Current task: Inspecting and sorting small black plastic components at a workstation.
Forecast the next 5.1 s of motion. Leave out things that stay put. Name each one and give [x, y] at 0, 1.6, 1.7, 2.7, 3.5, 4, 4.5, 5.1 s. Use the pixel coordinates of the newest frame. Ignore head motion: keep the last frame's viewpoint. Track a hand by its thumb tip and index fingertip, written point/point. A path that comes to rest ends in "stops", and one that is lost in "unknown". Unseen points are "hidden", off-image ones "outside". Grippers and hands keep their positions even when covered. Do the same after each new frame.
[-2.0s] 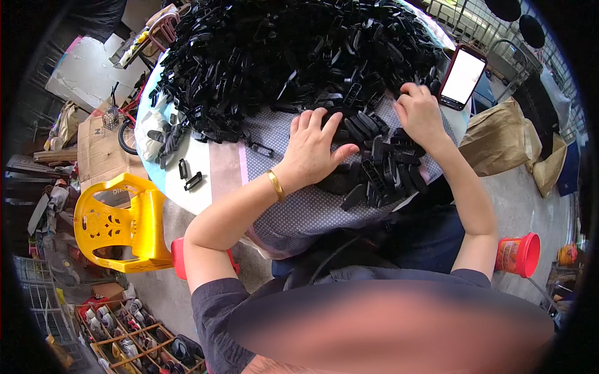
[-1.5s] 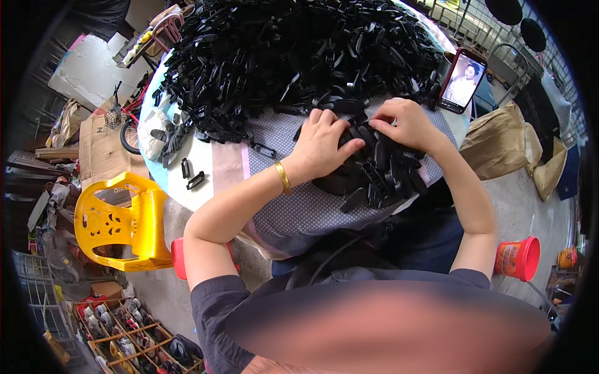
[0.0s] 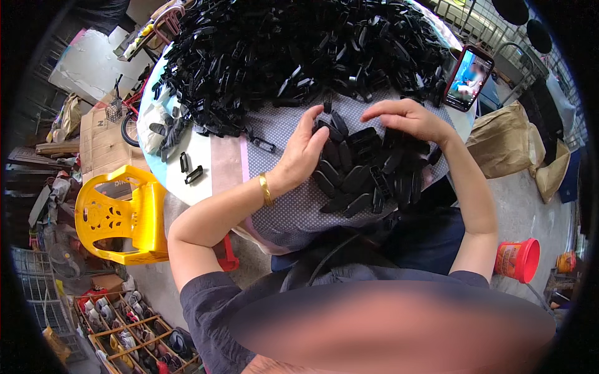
black plastic clip: hidden hidden hidden hidden hidden [333, 76] [327, 84] [327, 92]
left hand: [326, 133]/[321, 109] [347, 99]/[344, 64] [327, 96]/[325, 70] [323, 96]/[320, 90] [322, 116]/[335, 104] [327, 93]/[320, 86] [322, 90]/[319, 75] [319, 88]/[327, 79]
right hand: [378, 126]/[361, 120] [360, 89]/[374, 62] [342, 96]/[353, 68] [362, 82]/[350, 55] [357, 86]/[349, 72] [349, 83]/[342, 69] [336, 96]/[331, 79] [323, 111]/[322, 98]

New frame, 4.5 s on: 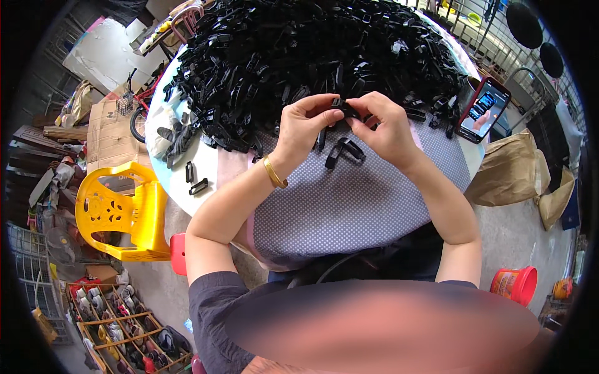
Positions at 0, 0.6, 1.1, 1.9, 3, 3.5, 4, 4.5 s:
black plastic clip: [345, 108] [344, 118] [391, 194] stops
black plastic clip: hidden hidden [362, 123] [334, 104] [346, 113] [364, 158] [377, 199] [377, 199]
left hand: [339, 113]/[337, 97] [337, 112]/[346, 103] [350, 142]/[342, 132] [331, 110]/[328, 99] [332, 107]/[340, 93] [354, 150]/[363, 134] [340, 137]/[325, 129] [335, 126]/[335, 111]
right hand: [353, 121]/[349, 103] [337, 136]/[338, 121] [366, 134]/[360, 117] [345, 109]/[338, 106] [337, 126]/[337, 119] [352, 156]/[344, 142] [366, 115]/[359, 102] [346, 113]/[339, 110]

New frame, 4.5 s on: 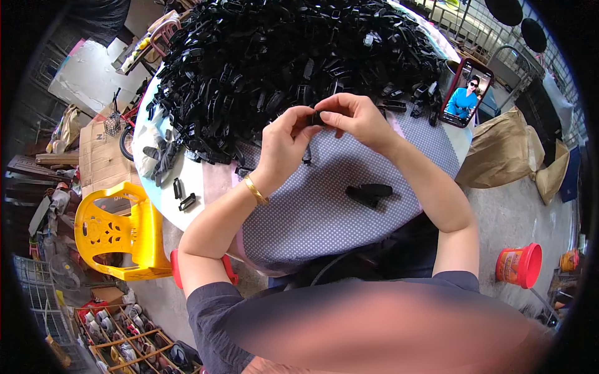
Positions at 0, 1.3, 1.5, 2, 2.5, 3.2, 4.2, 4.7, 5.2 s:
black plastic clip: [316, 118] [320, 115] [319, 118] [336, 154] [349, 177] stops
black plastic clip: hidden hidden hidden hidden hidden [310, 111] [318, 111] [321, 109] [322, 117]
left hand: [312, 127]/[311, 112] [301, 109]/[313, 95] [303, 114]/[316, 101] [339, 149]/[346, 128] [351, 128]/[352, 111] [320, 118]/[316, 107] [316, 121]/[319, 101] [306, 104]/[313, 89] [313, 113]/[322, 102]
right hand: [322, 113]/[315, 110] [315, 131]/[317, 123] [315, 134]/[316, 119] [355, 103]/[349, 91] [384, 99]/[389, 95] [344, 97]/[331, 81] [326, 109]/[323, 108] [317, 125]/[317, 123] [317, 131]/[318, 121]

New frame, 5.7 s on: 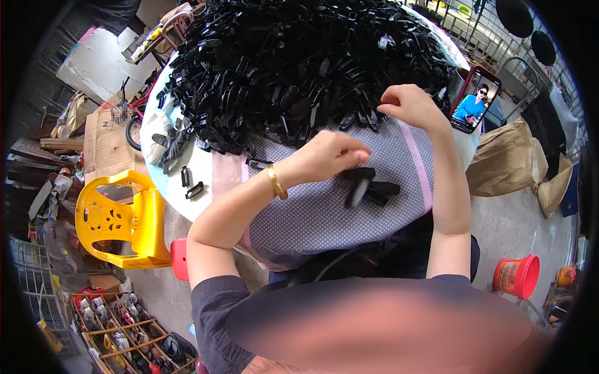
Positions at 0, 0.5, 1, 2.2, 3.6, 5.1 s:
black plastic clip: [358, 192] [374, 227] stops
black plastic clip: hidden hidden [337, 104] [343, 139] [360, 179] [360, 179]
black plastic clip: hidden hidden hidden hidden [331, 124] [340, 111]
left hand: [361, 158]/[365, 143] [343, 138]/[347, 121] [331, 109]/[329, 96] [349, 132]/[353, 123] [342, 134]/[341, 121] [328, 105]/[333, 94]
right hand: [382, 109]/[384, 98] [354, 109]/[349, 95] [349, 101]/[344, 102] [359, 106]/[355, 92] [387, 92]/[387, 75] [333, 122]/[334, 112]

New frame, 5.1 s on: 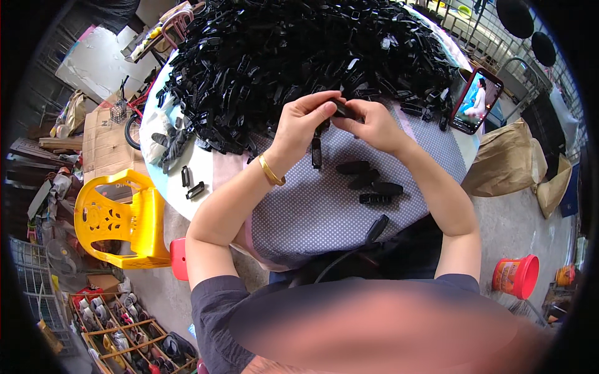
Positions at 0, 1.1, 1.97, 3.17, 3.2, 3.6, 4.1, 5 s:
black plastic clip: [344, 110] hidden [382, 162] stops
black plastic clip: hidden hidden [323, 115] [324, 122] [325, 123] [349, 173] stops
black plastic clip: hidden hidden hidden hidden hidden hidden [303, 109] [320, 120]
left hand: [331, 105]/[336, 93] [314, 102]/[320, 103] [315, 122]/[316, 106] [318, 123]/[324, 110] [321, 124]/[327, 111] [350, 164]/[348, 159] [305, 113]/[309, 104] [325, 134]/[322, 115]
right hand: [336, 122]/[336, 112] [326, 117]/[323, 107] [338, 108]/[330, 99] [327, 140]/[327, 124] [332, 141]/[332, 123] [350, 141]/[355, 125] [319, 134]/[322, 118] [331, 117]/[326, 115]

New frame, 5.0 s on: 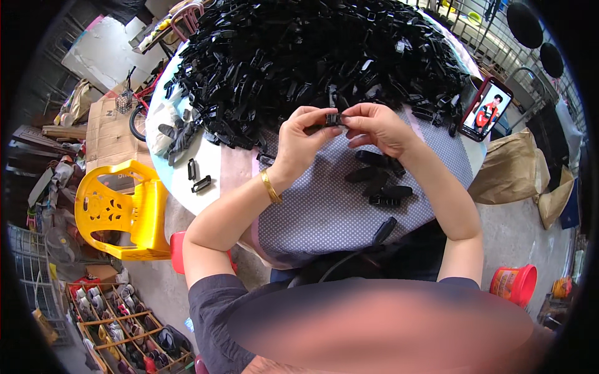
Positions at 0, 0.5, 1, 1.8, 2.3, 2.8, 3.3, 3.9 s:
black plastic clip: [333, 119] [333, 112] [333, 113] [343, 131] [347, 167] [331, 168] stops
left hand: [337, 133]/[335, 114] [322, 113]/[324, 99] [312, 107]/[322, 99] [333, 124]/[334, 97] [344, 141]/[345, 134] [334, 124]/[338, 116] [327, 117]/[329, 112] [329, 123]/[329, 107]
right hand: [344, 117]/[339, 115] [337, 123]/[342, 108] [349, 109]/[343, 100] [389, 135]/[382, 109] [353, 123]/[352, 120] [342, 112]/[346, 101] [338, 131]/[339, 107] [338, 130]/[337, 115]

